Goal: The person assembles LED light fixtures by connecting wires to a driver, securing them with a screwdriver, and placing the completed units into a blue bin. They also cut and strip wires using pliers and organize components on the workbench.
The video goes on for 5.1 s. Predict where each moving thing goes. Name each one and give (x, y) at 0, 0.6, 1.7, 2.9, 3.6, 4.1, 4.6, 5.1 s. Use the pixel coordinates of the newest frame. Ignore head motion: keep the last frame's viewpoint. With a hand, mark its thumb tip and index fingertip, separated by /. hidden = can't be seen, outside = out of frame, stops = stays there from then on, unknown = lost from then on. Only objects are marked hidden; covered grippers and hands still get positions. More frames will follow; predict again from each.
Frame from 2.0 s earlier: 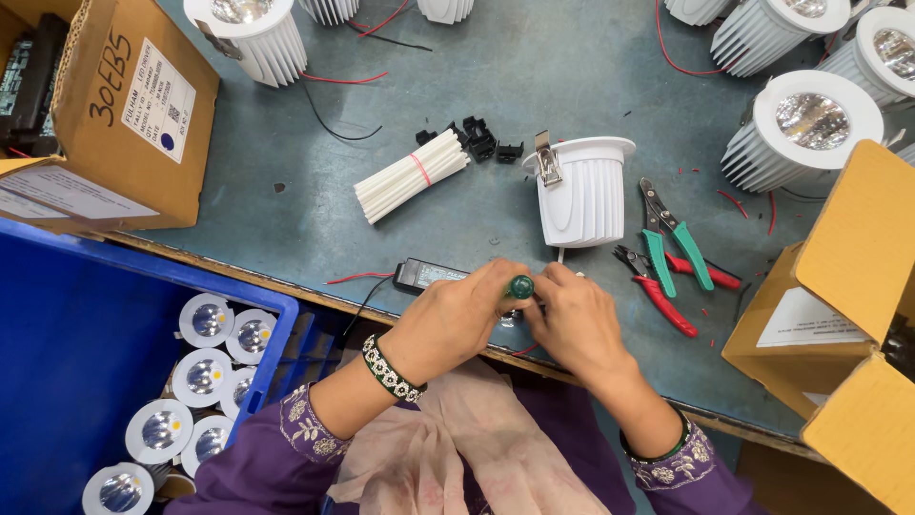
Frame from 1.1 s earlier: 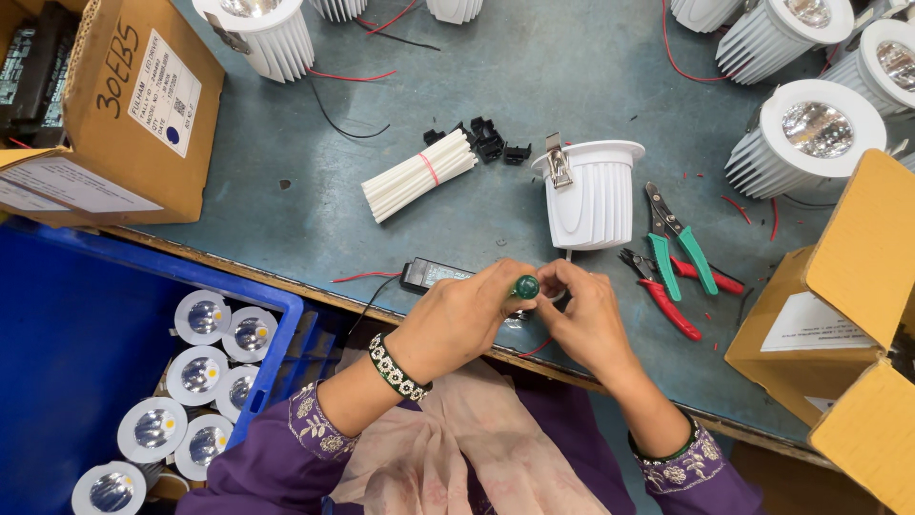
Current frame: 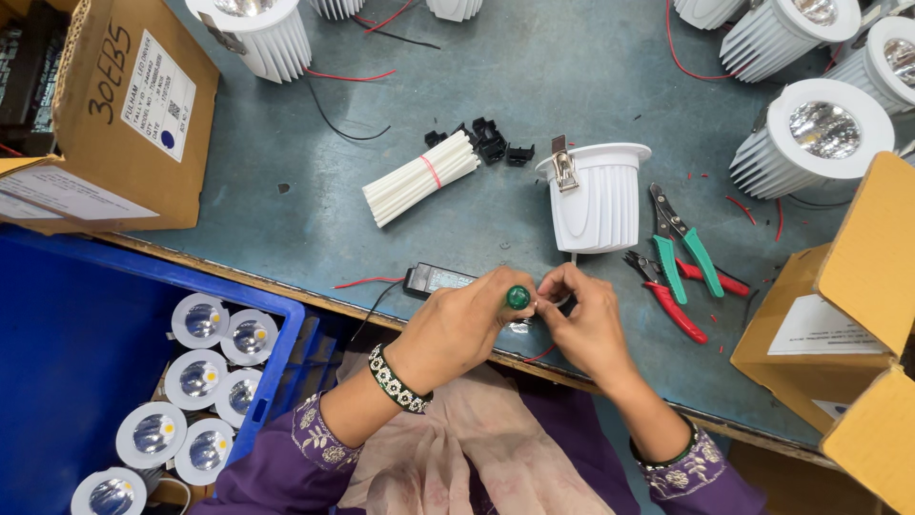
black LED driver: (455, 285) (468, 311) (468, 311) (468, 311) (460, 316) (460, 306) (457, 303) (457, 299)
green-handled screwdriver: (518, 298) (440, 256) (495, 218) stops
black plastic end cap: hidden hidden hidden (541, 290) (559, 281) (522, 307) stops
left hand: (515, 308)/(523, 288) (456, 260)/(459, 249) (481, 184)/(490, 162) (533, 312)/(542, 292) (489, 306)/(501, 272) (479, 318)/(485, 279) stops
right hand: (537, 300)/(546, 291) (564, 281)/(567, 271) (557, 288)/(563, 282) (571, 293)/(551, 274) (574, 294)/(569, 266) (530, 321)/(527, 306) (514, 321)/(528, 296) (510, 320)/(517, 286)

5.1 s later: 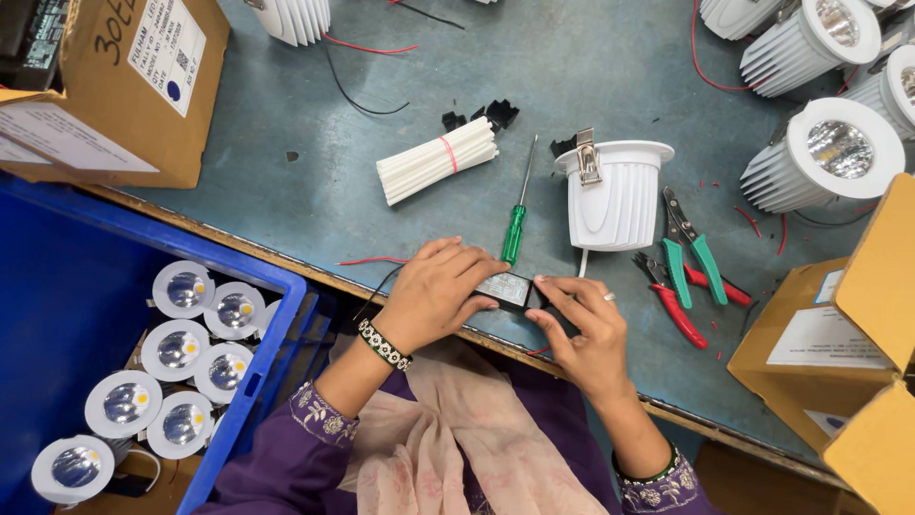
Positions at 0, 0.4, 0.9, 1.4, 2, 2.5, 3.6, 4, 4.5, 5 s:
white finned LED downlight: (613, 195) (613, 195) (613, 195) (613, 195) (613, 195) (613, 195) (613, 195) (608, 196) (639, 231) (606, 215)
black LED driver: (486, 286) (487, 282) (490, 293) (502, 313) (505, 301) (512, 305) (510, 303) (503, 310) (500, 305) (492, 299)
black plastic end cap: (538, 296) (535, 295) (536, 303) (550, 313) (550, 305) (557, 308) (559, 310) (561, 321) (563, 317) (559, 314)
left hand: (496, 306)/(505, 265) (495, 306)/(504, 264) (498, 308)/(503, 268) (513, 315)/(510, 290) (512, 322)/(515, 286) (514, 319)/(521, 284) (550, 287)/(538, 203) (647, 136)/(568, 151) (654, 253)/(612, 197) (586, 187)/(560, 214)
right hand: (529, 312)/(539, 278) (527, 312)/(535, 284) (524, 314)/(537, 285) (523, 325)/(544, 289) (524, 321)/(544, 288) (533, 318)/(556, 287) (527, 326)/(555, 293) (528, 336)/(544, 300) stops

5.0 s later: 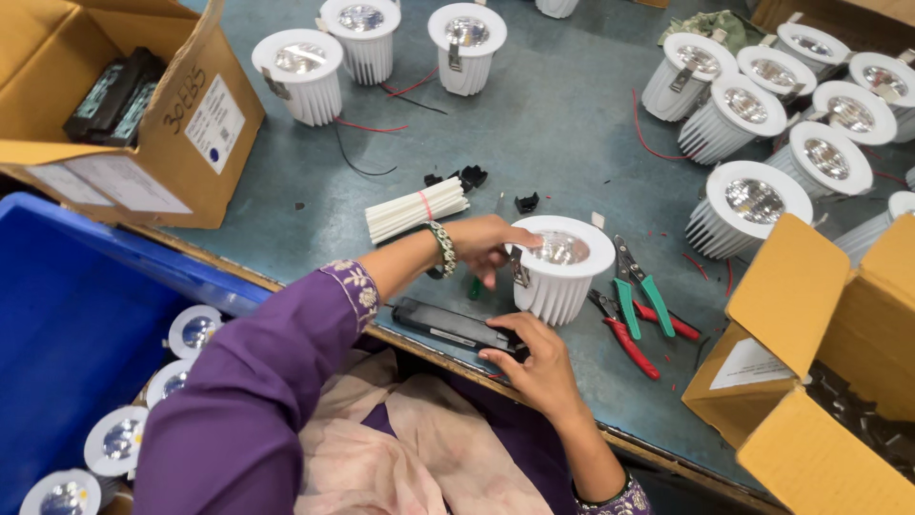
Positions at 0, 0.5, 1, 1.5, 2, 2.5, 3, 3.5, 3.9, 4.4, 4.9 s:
white finned LED downlight: (559, 266) (475, 246) outside outside outside outside outside outside stops
black LED driver: (455, 328) (430, 359) (73, 445) outside outside outside outside outside outside (117, 511) (104, 510)
black plastic end cap: (509, 342) (471, 338) hidden hidden hidden hidden hidden hidden hidden hidden hidden
left hand: (537, 239)/(521, 263) (421, 253)/(441, 270) outside outside outside outside outside outside outside (190, 502)/outside (196, 502)/outside
right hand: (484, 354)/(494, 324) (474, 365)/(501, 332) (479, 342)/(481, 333) (365, 367)/(368, 359) (59, 481)/(86, 443) (114, 455)/(124, 434) (127, 450)/(131, 434) (117, 452)/(123, 435) stops

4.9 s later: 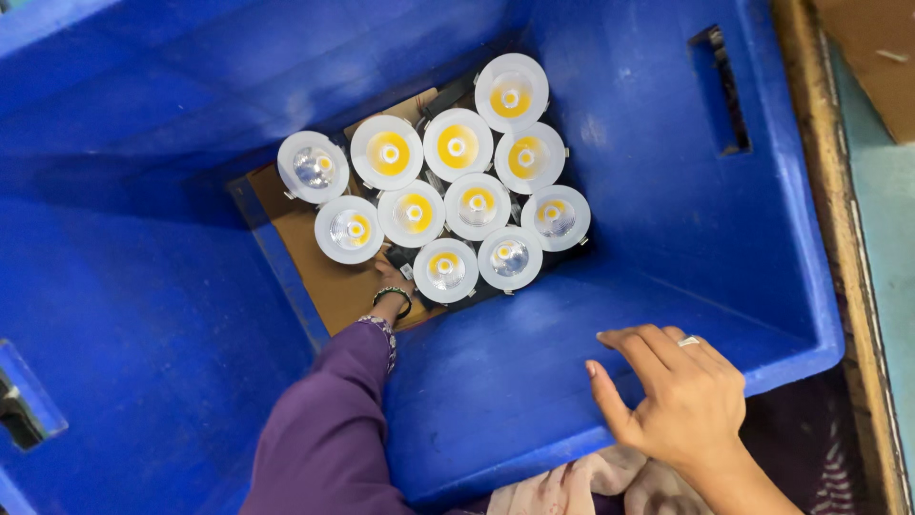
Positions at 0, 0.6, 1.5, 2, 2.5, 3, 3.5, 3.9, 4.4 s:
black LED driver: (406, 270) (423, 311) (343, 291) (364, 361) hidden hidden hidden hidden hidden
left hand: (419, 275)/(382, 261) (416, 330)/(416, 306) (353, 283)/(355, 280) (454, 302)/(452, 294) (534, 238)/(544, 184) (631, 264)/(647, 215) (619, 247)/(639, 228) (615, 248)/(630, 214) outside
right hand: (594, 358)/(606, 341) (591, 360)/(608, 344) (593, 360)/(611, 341) (567, 354)/(589, 334) (847, 465)/(827, 439) outside outside outside outside

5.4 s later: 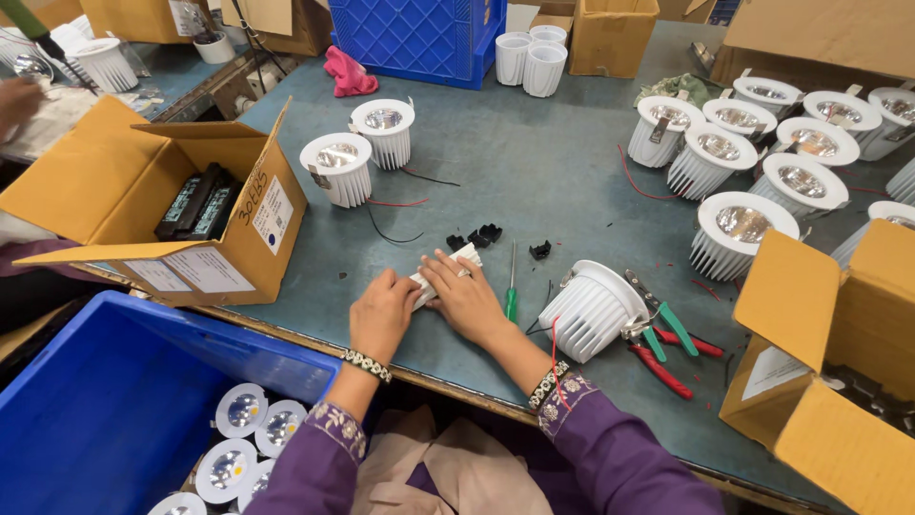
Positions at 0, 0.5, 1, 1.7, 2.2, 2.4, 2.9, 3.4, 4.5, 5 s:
single white wire sleeve: hidden (341, 344) (416, 362) (451, 403) (452, 405) (453, 403) (454, 402) (477, 397) stops
left hand: (420, 290)/(413, 288) (340, 382)/(350, 361) (421, 392)/(428, 381) (438, 434)/(450, 423) (437, 410)/(451, 414) (436, 409)/(448, 412) (437, 406)/(445, 408) (472, 408)/(474, 395) (464, 400)/(477, 394) (463, 400)/(476, 394)
right hand: (427, 305)/(419, 265) (423, 334)/(408, 301) (595, 337)/(596, 300) (511, 328)/(516, 324) (535, 352)/(543, 360) (535, 354)/(547, 361) (528, 363)/(543, 368) (494, 379)/(498, 360) (519, 360)/(499, 356) (518, 363)/(500, 358)

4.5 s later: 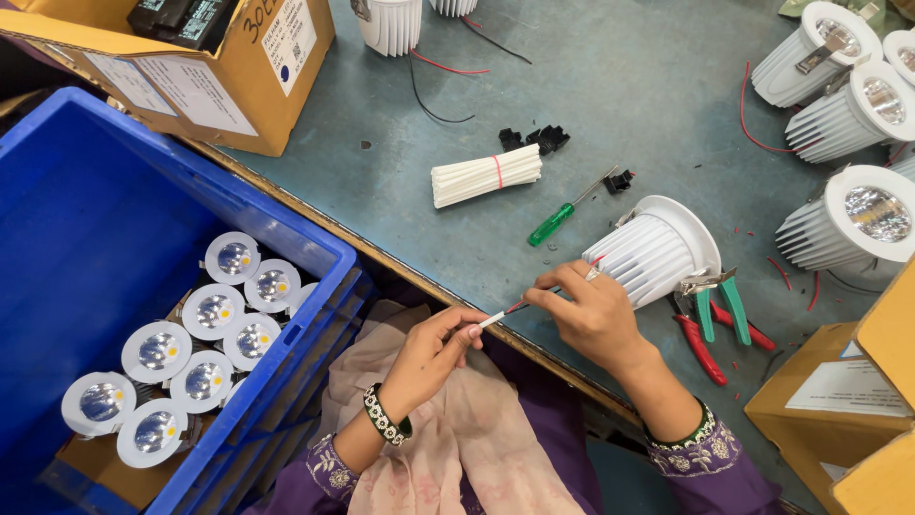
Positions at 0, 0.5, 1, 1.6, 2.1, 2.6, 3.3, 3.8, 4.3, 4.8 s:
white finned LED downlight: (656, 252) (656, 252) (656, 252) (656, 252) (647, 257) (643, 251) (646, 251) (640, 254) (632, 248) (638, 236)
single white wire sleeve: (483, 323) (484, 323) (486, 324) (497, 315) (546, 281) (585, 260) (586, 264) (565, 263) (544, 266) (519, 274)
left hand: (476, 327)/(489, 323) (474, 326)/(488, 322) (478, 326)/(490, 322) (490, 318)/(501, 314) (534, 288)/(548, 279) (592, 261)/(590, 253) (585, 278)/(574, 261) (572, 251)/(571, 257) (506, 313)/(485, 275) (492, 279)/(486, 284)
right hand: (551, 301)/(531, 293) (548, 304)/(530, 295) (543, 303)/(530, 296) (560, 297)/(545, 285) (661, 225)/(688, 191) (692, 206)/(687, 206) (698, 207)/(690, 207) (690, 205)/(686, 205) (684, 202)/(680, 202) (521, 275)/(520, 266)

